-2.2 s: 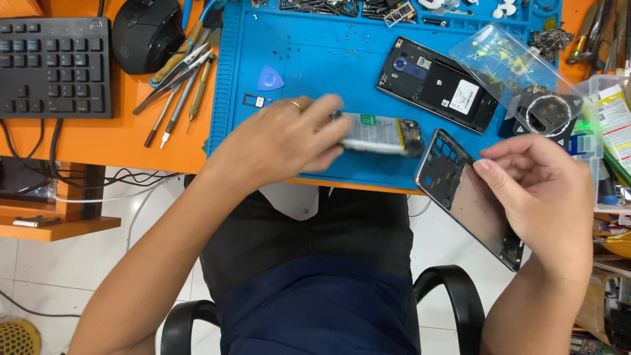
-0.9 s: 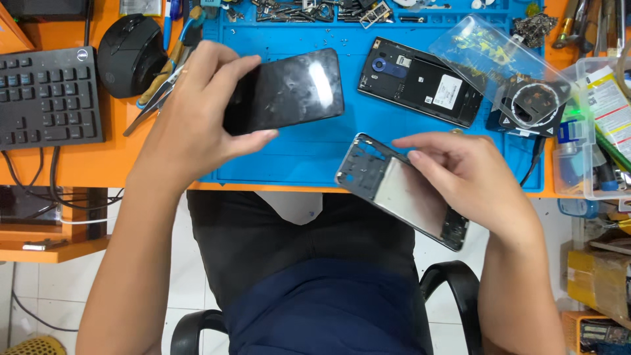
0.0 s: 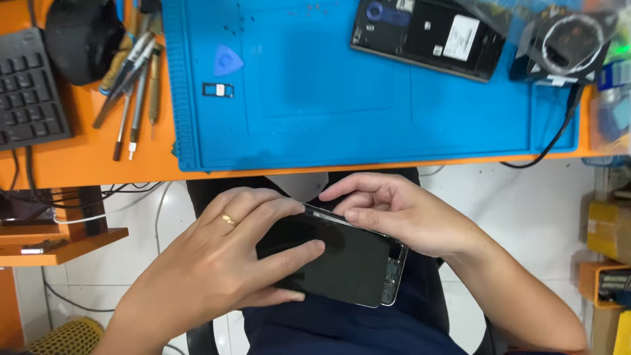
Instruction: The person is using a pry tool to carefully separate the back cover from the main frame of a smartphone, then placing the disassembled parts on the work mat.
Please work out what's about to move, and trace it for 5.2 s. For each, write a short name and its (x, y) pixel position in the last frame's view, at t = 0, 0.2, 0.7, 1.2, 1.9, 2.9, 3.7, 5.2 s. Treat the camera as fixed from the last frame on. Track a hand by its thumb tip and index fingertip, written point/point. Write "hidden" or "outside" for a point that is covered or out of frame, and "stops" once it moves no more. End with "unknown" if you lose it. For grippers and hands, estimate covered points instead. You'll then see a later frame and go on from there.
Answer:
black OPPO smartphone: (320, 258) (317, 269) (325, 276) (328, 286) (326, 293) (315, 264) (327, 291) (327, 241)
phone back housing frame: (360, 237) (338, 234) (335, 244) hidden hidden (315, 261) (332, 293) hidden
left hand: (306, 292)/(318, 247) (297, 303)/(310, 257) (314, 308)/(315, 260) (320, 316)/(319, 280) (317, 325)/(312, 278) (286, 268)/(290, 259) (307, 315)/(293, 292) (287, 243)/(291, 229)
right hand: (345, 218)/(320, 201) (343, 227)/(320, 213) (334, 238)/(311, 230) (336, 274)/(309, 248) (339, 274)/(318, 259) (340, 280)/(325, 268) (358, 287)/(351, 272) (357, 240)/(369, 257)

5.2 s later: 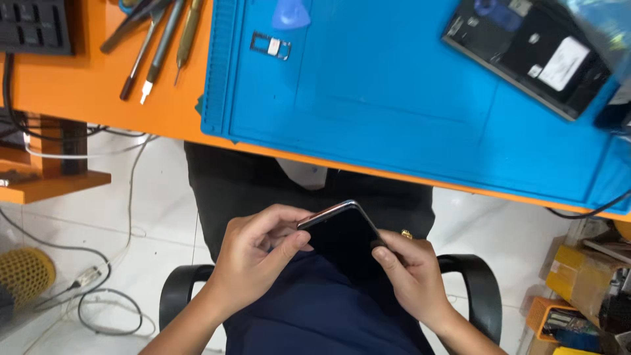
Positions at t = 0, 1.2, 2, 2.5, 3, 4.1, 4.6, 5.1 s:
black OPPO smartphone: (347, 245) (390, 209) (416, 233) (413, 224) (381, 208) (351, 275) (327, 255) (320, 256)
left hand: (309, 240)/(314, 224) (376, 222)/(364, 198) (355, 176)/(378, 161) (356, 172)/(371, 159) (356, 260)/(357, 186) (339, 283)/(338, 270) (293, 256)/(281, 242) (282, 257)/(270, 234)
right hand: (378, 250)/(383, 269) (358, 263)/(405, 174) (484, 269)/(358, 230) (475, 237)/(354, 226) (357, 264)/(392, 185) (368, 288)/(353, 265) (357, 300)/(346, 254) (381, 274)/(371, 254)

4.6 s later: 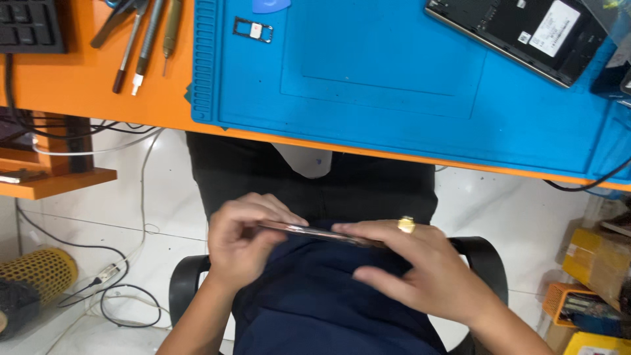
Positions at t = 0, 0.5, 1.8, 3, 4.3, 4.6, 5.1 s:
black OPPO smartphone: (320, 235) (313, 236) (323, 267) (314, 260) (361, 248) (384, 248) (392, 235)
left hand: (286, 236)/(274, 223) (276, 238)/(264, 216) (323, 279)/(326, 260) (289, 257)/(298, 244) (354, 260)/(361, 237) (378, 267)/(375, 227) (361, 238)/(371, 236)
right hand: (352, 278)/(340, 234) (375, 251)/(364, 232) (354, 275)/(349, 265) (365, 253)/(317, 236) (344, 263)/(338, 255) (351, 246)/(367, 251) (358, 248)/(373, 252)

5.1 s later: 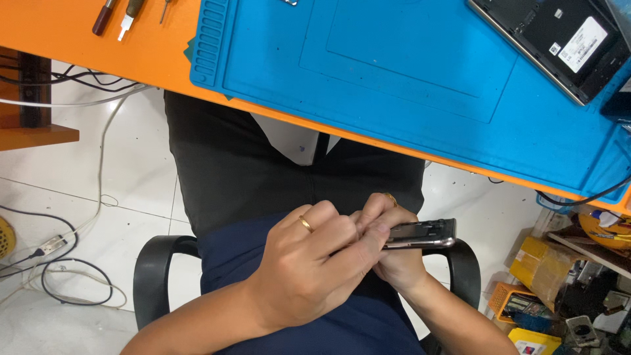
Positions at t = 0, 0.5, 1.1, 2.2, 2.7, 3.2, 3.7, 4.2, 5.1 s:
black OPPO smartphone: (399, 236) (407, 234) (416, 230) (352, 235) (340, 243) (332, 245) (316, 248) (320, 243) (348, 250)
left hand: (374, 237)/(385, 236) (409, 240)/(403, 238) (395, 236)/(396, 226) (330, 243)/(330, 236) (334, 245)/(337, 243) (318, 250)/(323, 240) (300, 260)/(304, 246) (300, 253)/(301, 238) (358, 273)/(363, 226)
right hand: (358, 245)/(372, 249) (353, 227)/(373, 246) (389, 249)/(396, 229) (384, 254)/(380, 216) (340, 253)/(343, 246) (348, 253)/(352, 249) (339, 258)/(329, 245) (348, 251)/(339, 238) (346, 252)/(336, 242)

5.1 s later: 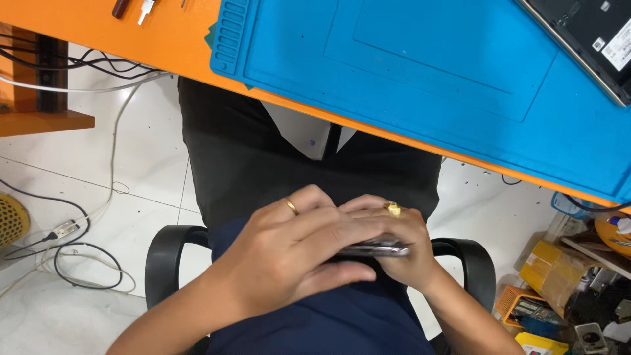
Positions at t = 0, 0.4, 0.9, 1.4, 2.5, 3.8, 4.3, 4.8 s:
black OPPO smartphone: (363, 249) (383, 255) (370, 235) (398, 269) (390, 211) (416, 209) (427, 205) (430, 206)
phone back housing frame: hidden (383, 255) (370, 235) hidden hidden hidden hidden hidden
left hand: (374, 275)/(381, 226) (377, 271)/(372, 252) (387, 313)/(379, 305) (367, 222)/(388, 206) (369, 214)/(384, 184) (225, 121)/(225, 96) stops
right hand: (359, 251)/(349, 241) (371, 247)/(358, 234) (371, 214)/(344, 191) (382, 240)/(352, 247) (433, 206)/(384, 202) (451, 201)/(375, 192) (464, 198)/(386, 180) (462, 198)/(386, 183)

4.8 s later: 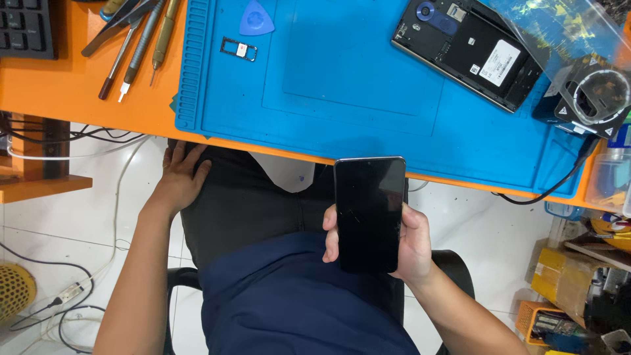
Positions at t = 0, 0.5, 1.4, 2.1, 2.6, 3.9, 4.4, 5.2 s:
black OPPO smartphone: (370, 215) (370, 216) (369, 225) (397, 61) (456, 84) (333, 100) (349, 109) (349, 109)
black smartphone with dark screen: hidden hidden hidden hidden hidden hidden outside (296, 195)
left hand: (208, 165)/(207, 147) (211, 165)/(208, 147) (210, 168)/(207, 150) (212, 184)/(210, 159) (362, 137)/(322, 43) (24, 125)/outside outside (314, 255)/(245, 181)
right hand: (395, 204)/(330, 200) (397, 206)/(333, 199) (365, 254)/(327, 222) (398, 99)/(398, 1) (446, 112)/(459, 35) (331, 137)/(338, 53) (286, 206)/(273, 176) (309, 254)/(307, 194)

